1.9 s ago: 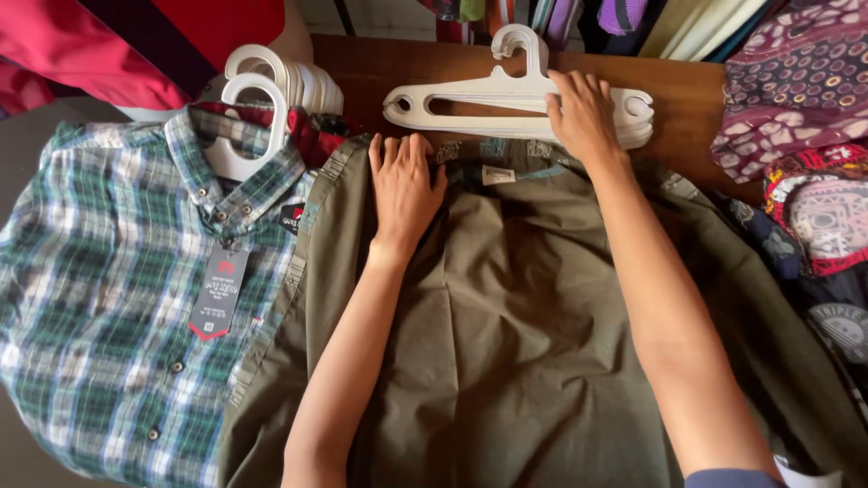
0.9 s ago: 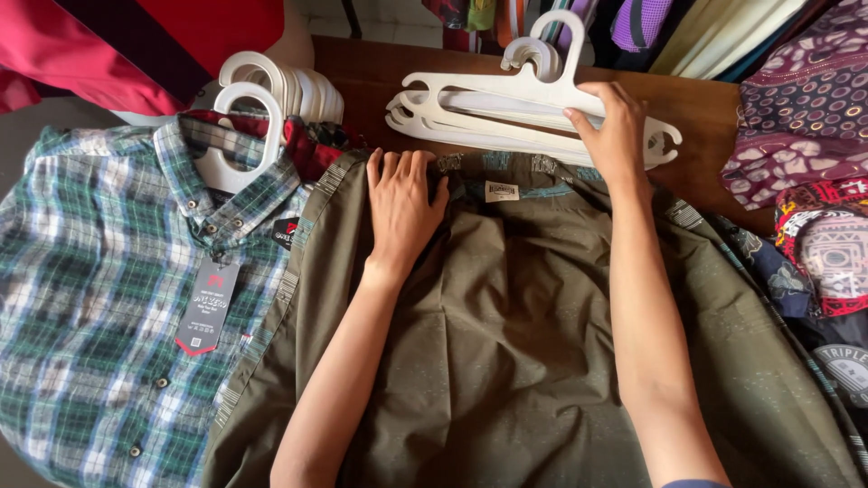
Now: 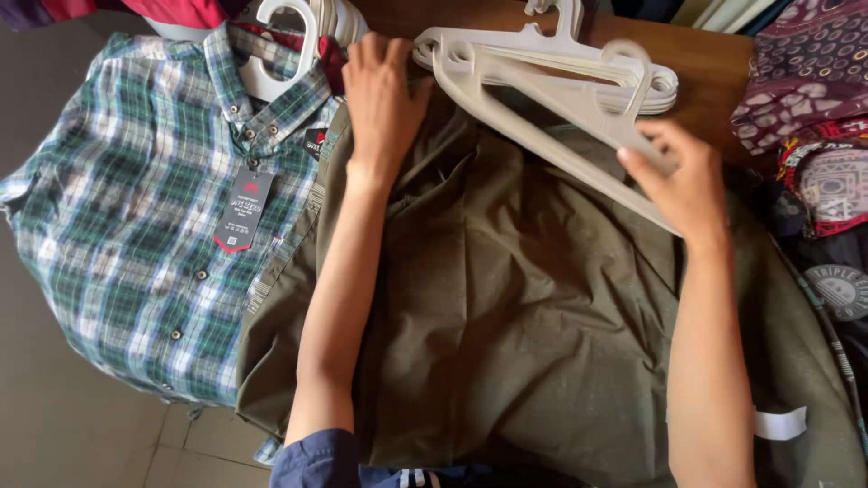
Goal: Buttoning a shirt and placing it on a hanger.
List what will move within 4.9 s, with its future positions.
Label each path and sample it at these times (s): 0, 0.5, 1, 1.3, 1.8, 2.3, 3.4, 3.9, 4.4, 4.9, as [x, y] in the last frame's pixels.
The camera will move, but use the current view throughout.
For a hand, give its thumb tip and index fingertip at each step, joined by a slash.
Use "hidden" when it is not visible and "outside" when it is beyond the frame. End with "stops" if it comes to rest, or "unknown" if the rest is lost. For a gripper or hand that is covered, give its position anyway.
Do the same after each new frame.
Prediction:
olive striped short-sleeve shirt: [522, 278] [523, 278] [529, 277] [527, 279] [556, 318] [545, 286] [538, 279] [537, 293] [540, 294] [530, 285]
white plastic hanger: [590, 111] [581, 162] [614, 166] [635, 156] [601, 159] [633, 135] [611, 149] [567, 163] [586, 168] [584, 162]
left hand: [424, 82]/[404, 45] [384, 96]/[380, 86] [359, 51]/[357, 40] [382, 57]/[384, 39] [585, 221]/[580, 190] [394, 65]/[408, 65] [399, 50]/[390, 40] [521, 162]/[513, 153] [384, 63]/[386, 35] [338, 51]/[336, 48]
right hand: [624, 159]/[637, 126] [610, 189]/[620, 167] [635, 191]/[649, 163] [655, 181]/[673, 141] [631, 208]/[617, 161] [643, 171]/[660, 149] [622, 185]/[631, 157] [568, 187]/[581, 162] [583, 182]/[584, 155] [583, 183]/[581, 159]

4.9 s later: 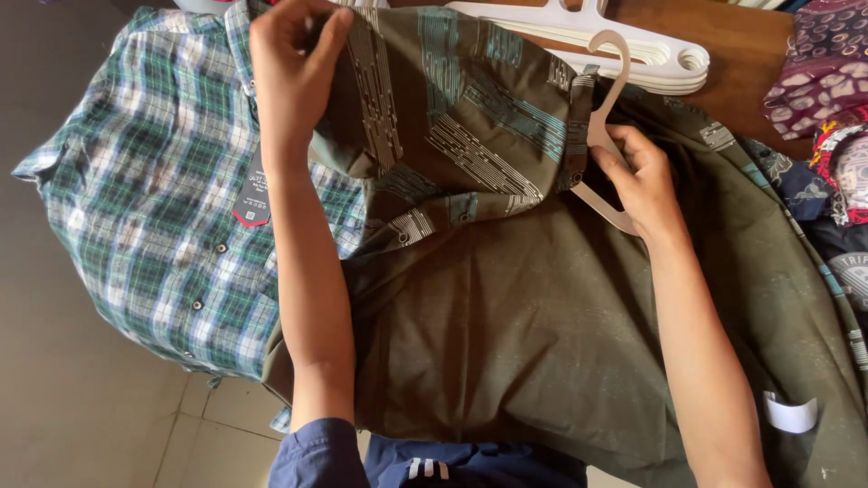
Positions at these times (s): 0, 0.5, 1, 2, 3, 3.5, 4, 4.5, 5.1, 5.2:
olive striped short-sleeve shirt: [542, 258] [560, 275] [569, 283] [579, 276] [549, 310] [550, 274] [554, 269] [552, 260] [551, 283] [536, 238]
white plastic hanger: [598, 136] [581, 140] [577, 131] [578, 118] [570, 86] [585, 73] [618, 115] [609, 109] [600, 102] [607, 97]
left hand: [351, 14]/[348, 11] [568, 150]/[569, 113] [577, 194]/[577, 181] [586, 179]/[587, 165] [552, 197]/[553, 157] [581, 178]/[583, 149] [581, 157]/[578, 150] [577, 155]/[576, 147] [634, 207]/[608, 192] [661, 302]/[585, 281]
right hand: [597, 157]/[595, 132] [601, 144]/[612, 108] [743, 148]/[762, 144] [801, 114]/[819, 105] [501, 260]/[497, 234] [699, 157]/[692, 133] [753, 168]/[778, 152] [633, 99]/[630, 77] [603, 126]/[611, 77] [605, 114]/[618, 66]

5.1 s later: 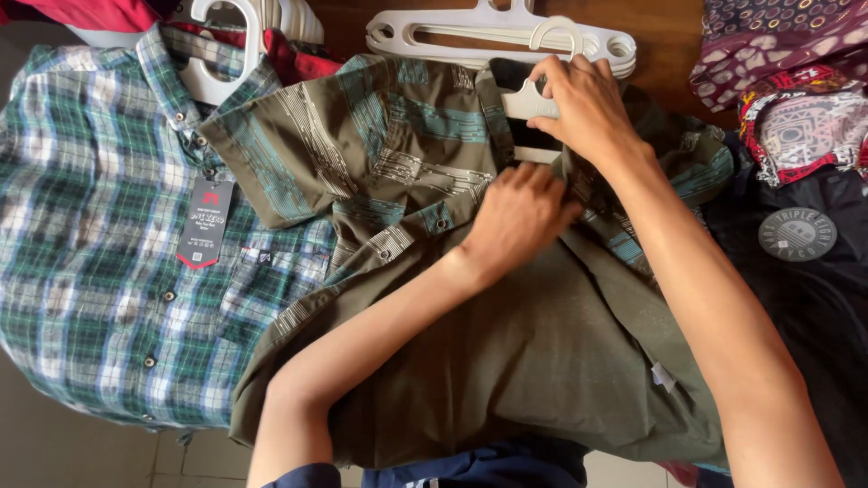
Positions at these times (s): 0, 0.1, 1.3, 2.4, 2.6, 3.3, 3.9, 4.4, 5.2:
olive striped short-sleeve shirt: [509, 285] [489, 239] [510, 282] [534, 284] [534, 282] [540, 287] [539, 287] [533, 278] [534, 286]
white plastic hanger: [529, 103] [535, 96] [550, 102] stops
left hand: [575, 204]/[549, 192] [611, 295]/[539, 282] [346, 336]/[323, 301] [426, 434]/[413, 423] [491, 467]/[465, 450] [433, 483]/[438, 479] [364, 319]/[359, 320] [294, 166]/[272, 149] [551, 211]/[551, 171]
right hand: [538, 123]/[539, 74] [539, 110]/[544, 62] [590, 172]/[593, 160] [689, 445]/[697, 420] [630, 452]/[637, 409] outside/[639, 424] [648, 402]/[664, 390] [616, 366]/[645, 323] [573, 411]/[568, 371]

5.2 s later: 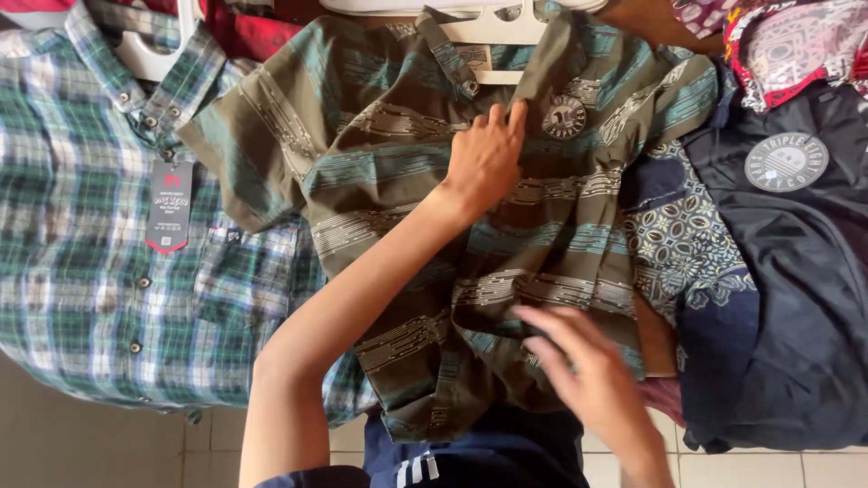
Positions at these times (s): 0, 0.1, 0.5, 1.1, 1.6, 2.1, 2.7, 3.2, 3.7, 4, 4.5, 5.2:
olive striped short-sleeve shirt: [495, 230] [494, 224] [497, 221] [509, 229] [518, 215] [515, 243] [526, 238] [531, 244] [521, 229] [517, 219] [499, 226] [501, 218]
white plastic hanger: [502, 30] [502, 30] [502, 30] [502, 30] [502, 30] [502, 30] [502, 30] [502, 30] [502, 30] [502, 30] [502, 30] [507, 12]
left hand: [512, 151]/[507, 106] [494, 130]/[498, 102] [586, 314]/[569, 287] [503, 415]/[524, 405] [641, 236]/[672, 244] [693, 168]/[691, 154] [682, 89]/[675, 33] [683, 48]/[677, 51] [499, 85]/[472, 54] [480, 97]/[456, 79] [502, 130]/[483, 124] [472, 30]/[461, 3]
right hand: [533, 350]/[527, 311] [636, 363]/[644, 342] [631, 401]/[640, 385] [746, 420]/[751, 414] [635, 403]/[634, 399] unknown

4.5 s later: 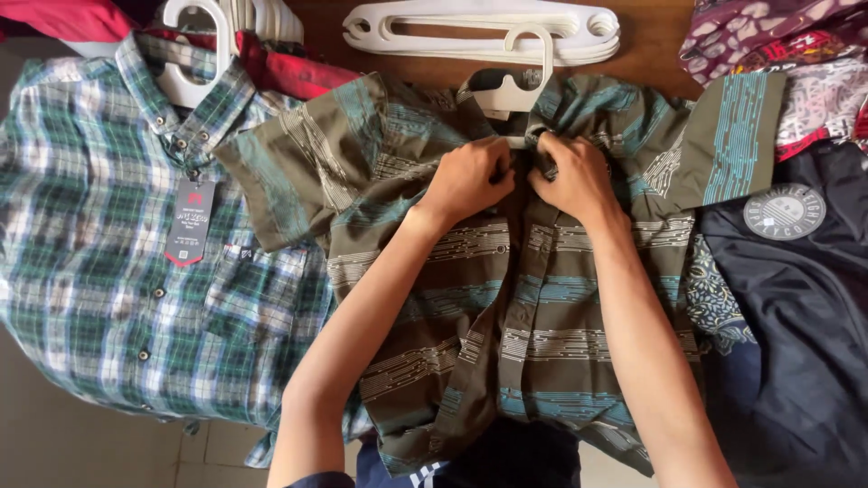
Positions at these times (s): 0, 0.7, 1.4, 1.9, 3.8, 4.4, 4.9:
olive striped short-sleeve shirt: [509, 264] [511, 256] [510, 258] [500, 262] [531, 254] [502, 256] [498, 255]
white plastic hanger: [515, 96] [523, 68] [510, 81] [510, 95] [526, 50] [492, 69] [492, 69]
left hand: [515, 174]/[497, 168] [490, 83]/[481, 59] [450, 60]/[457, 43] [504, 42]/[481, 34] outside [481, 126]/[475, 109] [495, 136]/[476, 122]
right hand: [534, 171]/[542, 156] [562, 137]/[568, 155] [528, 163]/[533, 169] [511, 180]/[513, 179] [847, 196]/[854, 173] [512, 127]/[519, 119] [512, 127]/[519, 119]

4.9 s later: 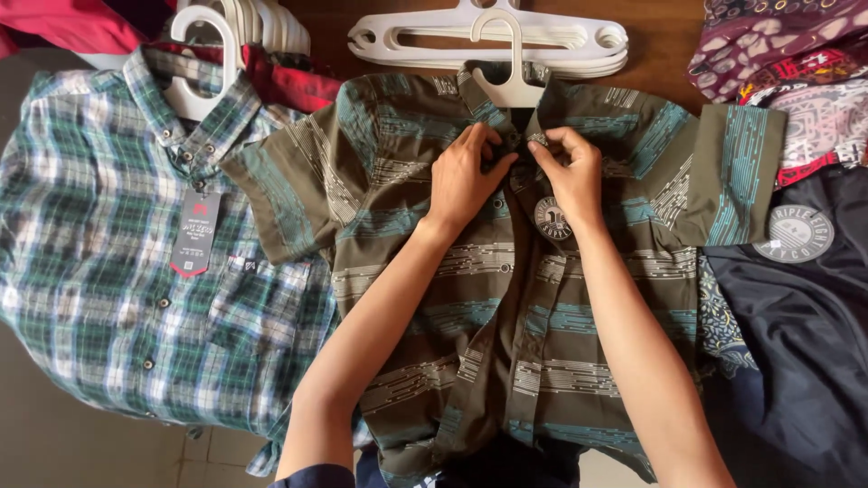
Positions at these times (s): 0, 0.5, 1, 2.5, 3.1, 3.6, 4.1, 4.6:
left hand: [513, 159]/[495, 144] [508, 151]/[507, 134] [506, 153]/[505, 137] [493, 145]/[493, 124] [504, 152]/[495, 126] [502, 150]/[496, 127] [504, 154]/[501, 137] [502, 151]/[503, 138]
right hand: [530, 147]/[537, 140] [523, 144]/[530, 141] [524, 151]/[532, 146] [508, 137]/[511, 112] [514, 141]/[518, 129] [512, 144]/[516, 130] stops

